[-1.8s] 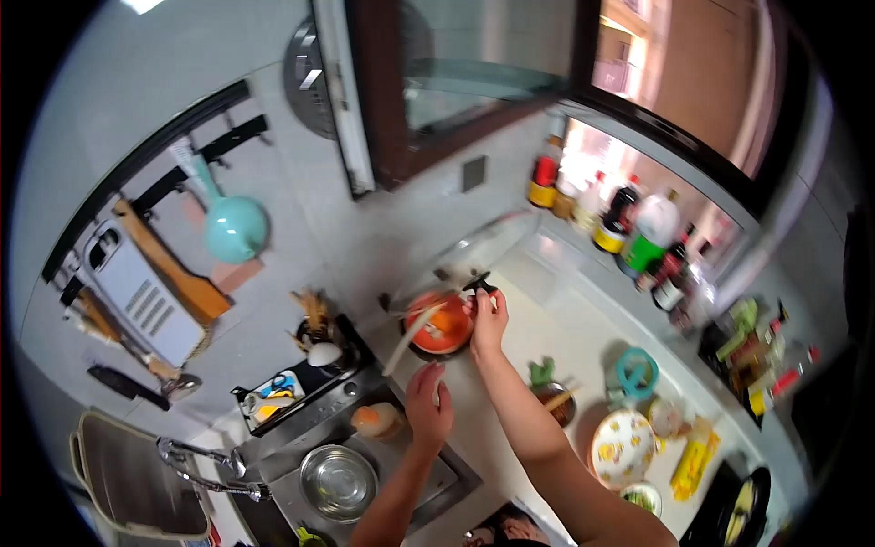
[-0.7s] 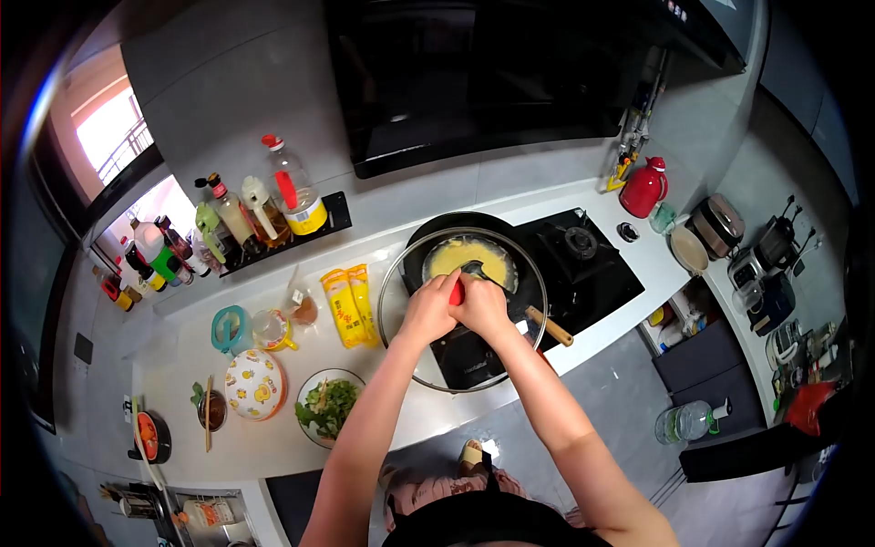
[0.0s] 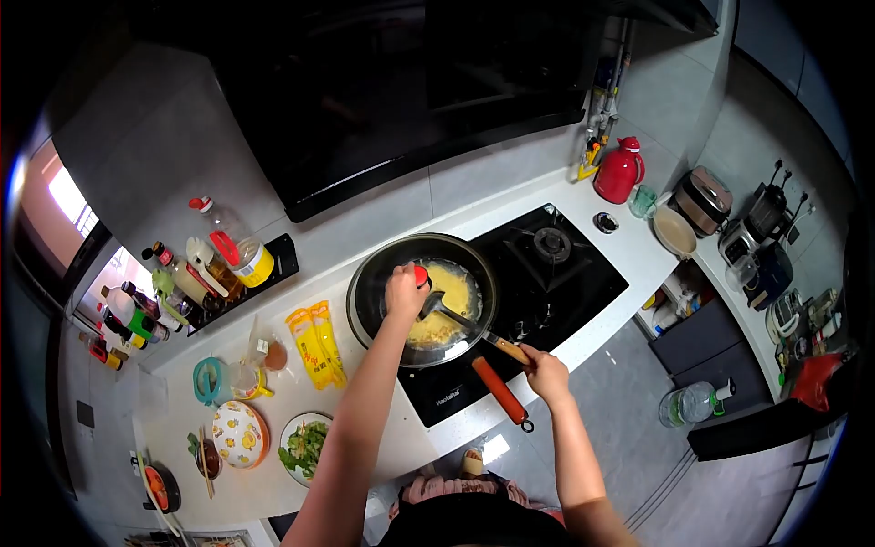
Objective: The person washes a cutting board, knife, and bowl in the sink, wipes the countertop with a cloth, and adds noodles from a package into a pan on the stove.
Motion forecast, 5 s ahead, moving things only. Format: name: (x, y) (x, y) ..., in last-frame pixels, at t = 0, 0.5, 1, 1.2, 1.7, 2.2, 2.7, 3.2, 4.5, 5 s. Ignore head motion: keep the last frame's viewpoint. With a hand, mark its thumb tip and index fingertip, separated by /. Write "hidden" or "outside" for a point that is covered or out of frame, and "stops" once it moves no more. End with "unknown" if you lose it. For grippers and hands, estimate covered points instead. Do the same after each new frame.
spatula with wooden handle: (481, 332) (492, 330) (502, 339) stops
container with teal lid: (211, 380) (211, 380) (211, 380) (211, 380) (211, 380) (211, 380) (210, 380) (203, 365) (195, 368) (195, 368)
yellow patterned cup: (246, 380) (246, 380) (246, 380) (246, 380) (246, 380) (246, 380) (244, 378) (245, 378) (281, 454) (414, 475)
left hand: (425, 283)/(412, 267) (435, 281)/(420, 260) (437, 325)/(438, 312) (400, 363)/(401, 354) (276, 466)/(271, 459) (220, 473)/(216, 467) (208, 402)/(213, 406) (204, 380)/(213, 384) (297, 460)/(298, 437) (402, 483)/(402, 469)
right hand: (527, 366)/(523, 347) (544, 360)/(538, 344) (496, 356)/(497, 336) (426, 382)/(422, 369) (308, 455)/(303, 446) (250, 371)/(274, 354) (269, 395)/(274, 384) (269, 388)/(274, 392) (328, 468)/(341, 473) (502, 423)/(482, 419)

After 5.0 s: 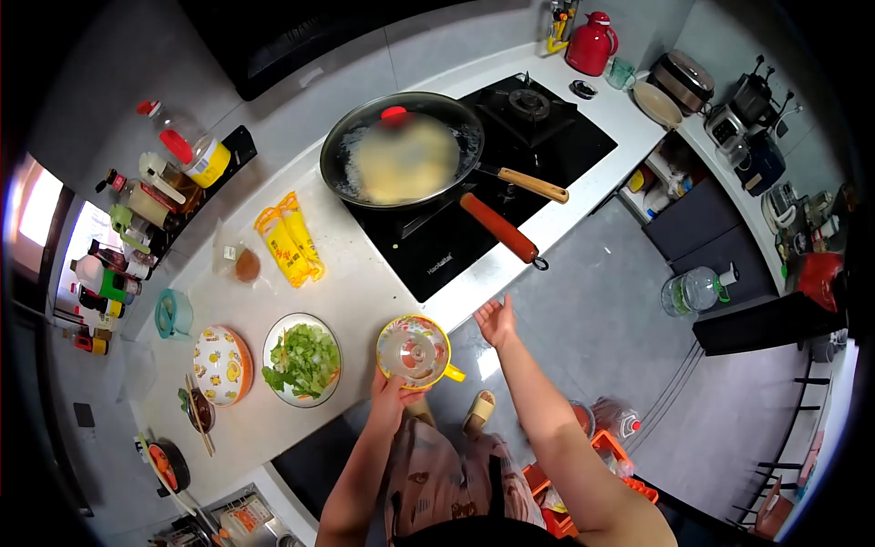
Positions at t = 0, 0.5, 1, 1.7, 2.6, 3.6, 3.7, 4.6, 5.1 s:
orange bowl with duck pattern: (221, 365) (221, 365) (221, 365) (221, 365) (221, 365) (221, 365) (221, 365) (220, 366) (197, 369)
yellow patterned cup: (413, 353) (433, 350) (492, 332) (605, 301) (500, 311) (500, 311) (500, 311) hidden hidden
dark dish rack drawer: hidden (506, 292) (595, 274) (644, 310) (645, 305) (510, 324) (510, 324) hidden hidden
left hand: (402, 373)/(400, 355) (417, 374)/(410, 353) (462, 351)/(462, 333) (573, 310)/(567, 297) (547, 338)/(550, 325) (299, 434)/(296, 423) (283, 437)/(280, 426) (211, 426)/(215, 423) (203, 437)/(203, 434)
right hand: (507, 291)/(484, 292) (514, 294)/(492, 297) (537, 331)/(523, 343) (600, 357)/(606, 358) (595, 359)/(603, 361) (354, 358)/(348, 343) (323, 364)/(316, 351) (241, 371)/(242, 362) (216, 379)/(218, 366)

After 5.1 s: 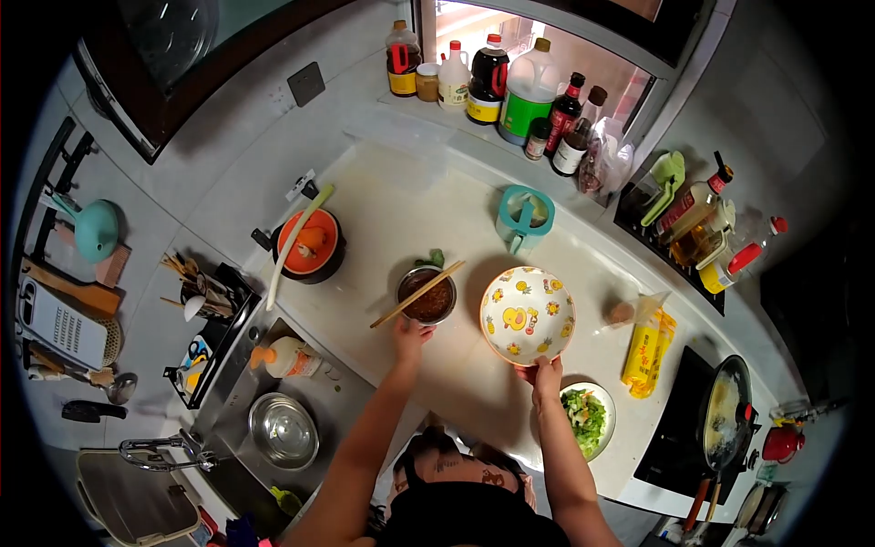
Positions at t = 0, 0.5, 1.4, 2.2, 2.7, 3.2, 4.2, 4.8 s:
plate of chopped greens: (582, 420) (582, 420) (582, 420) (577, 423) (564, 414) (501, 335) (485, 335) (485, 335)
orange bowl with duck pattern: (526, 316) (499, 283) (465, 247) stops
small metal bowl of sauce: (427, 294) (386, 243) stops
pair of wooden chopsticks: (418, 294) (379, 243) stops
green vegetable leaf: (433, 257) (433, 257) (402, 316) (535, 308) (473, 388) (346, 417) (265, 506) outside
left hand: (414, 318)/(409, 310) (378, 262)/(375, 256) (401, 329)/(399, 321) (542, 309)/(536, 307) (484, 387)/(479, 381) (346, 423)/(337, 419) (250, 515)/(243, 513) outside
right hand: (538, 357)/(544, 345) (505, 324)/(510, 315) (474, 278)/(480, 276) (620, 416)/(624, 407) (597, 429)/(592, 422) (516, 365)/(515, 362) (284, 494)/(281, 491) (256, 531)/(252, 530)

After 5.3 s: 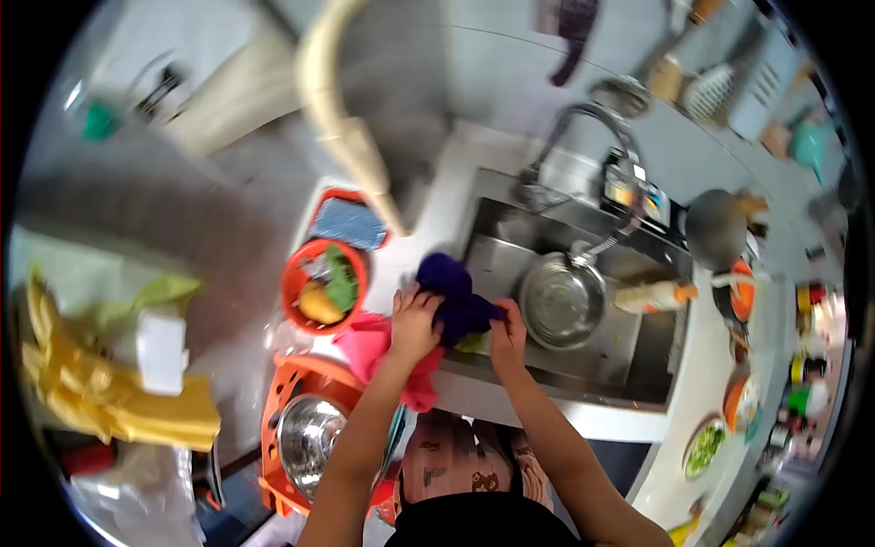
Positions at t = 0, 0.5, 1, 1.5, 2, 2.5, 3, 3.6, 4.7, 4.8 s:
dark purple cloth: (455, 299) (574, 299) (564, 301) (565, 319) (559, 304) (570, 330) (578, 323) (581, 325) (575, 351) (577, 342)
chrome gooseneck faucet: (608, 144) (572, 170) (604, 151) stops
left hand: (437, 323)/(441, 296) (568, 303)/(577, 281) (570, 302)/(574, 283) (583, 292)/(579, 291) (568, 295)/(559, 290) (586, 294)/(587, 302) (576, 293)/(584, 296) (603, 304)/(608, 322) (592, 332)/(596, 326) (597, 326)/(602, 322)
right hand: (491, 318)/(490, 306) (594, 311)/(608, 296) (585, 297)/(575, 295) (587, 305)/(576, 309) (578, 307)/(575, 310) (589, 323)/(581, 316) (595, 346)/(615, 320) (602, 330)/(612, 308) (591, 334)/(589, 339) (592, 330)/(587, 337)

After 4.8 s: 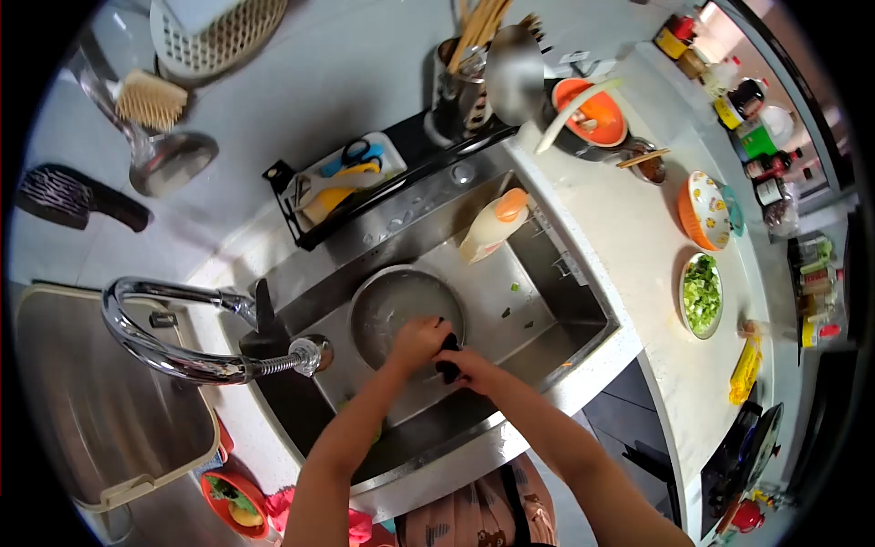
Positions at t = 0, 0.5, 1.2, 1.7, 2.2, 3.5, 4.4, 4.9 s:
clear bag of brown seasoning: (749, 328) (749, 328) (749, 328) (749, 328) (749, 328) (751, 290) stops
dark purple cloth: (448, 358) (557, 346) (662, 318) (715, 374) (719, 349) (721, 358) (742, 346) (722, 374)
yellow noodle packages: (745, 369) (745, 369) (745, 369) (745, 369) (745, 369) (745, 369) (742, 396) (743, 310)
left hand: (443, 339)/(444, 331) (544, 360)/(542, 345) (669, 332)/(669, 301) (708, 399)/(723, 381) (721, 353)/(730, 328) (716, 380)/(723, 377) (739, 372)/(744, 368) (714, 394)/(722, 385)
right hand: (437, 354)/(441, 363) (590, 339)/(582, 328) (681, 384)/(689, 370) (702, 412)/(707, 403) (746, 346)/(743, 358) (759, 299)/(758, 299) (737, 414)/(742, 415) (739, 334)/(746, 333)

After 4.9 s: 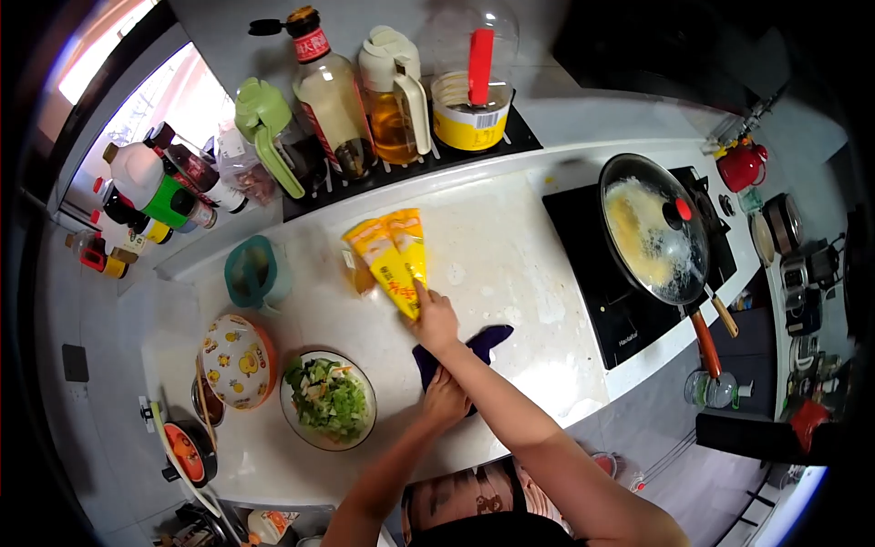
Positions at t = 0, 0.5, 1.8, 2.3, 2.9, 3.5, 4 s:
dark purple cloth: (458, 358) (480, 248) (566, 323) (588, 334) (586, 316) (586, 329) (581, 325)
left hand: (475, 389)/(474, 362) (504, 239)/(493, 216) (577, 321)/(589, 304) (615, 348)/(621, 338) (604, 314)/(608, 301) (608, 337)/(613, 328) (596, 330)/(601, 316)
right hand: (407, 317)/(419, 285) (560, 361)/(564, 344) (631, 383)/(634, 367) (640, 389)/(642, 374) (639, 392)/(643, 377) (631, 399)/(638, 383) (634, 397)/(640, 380)

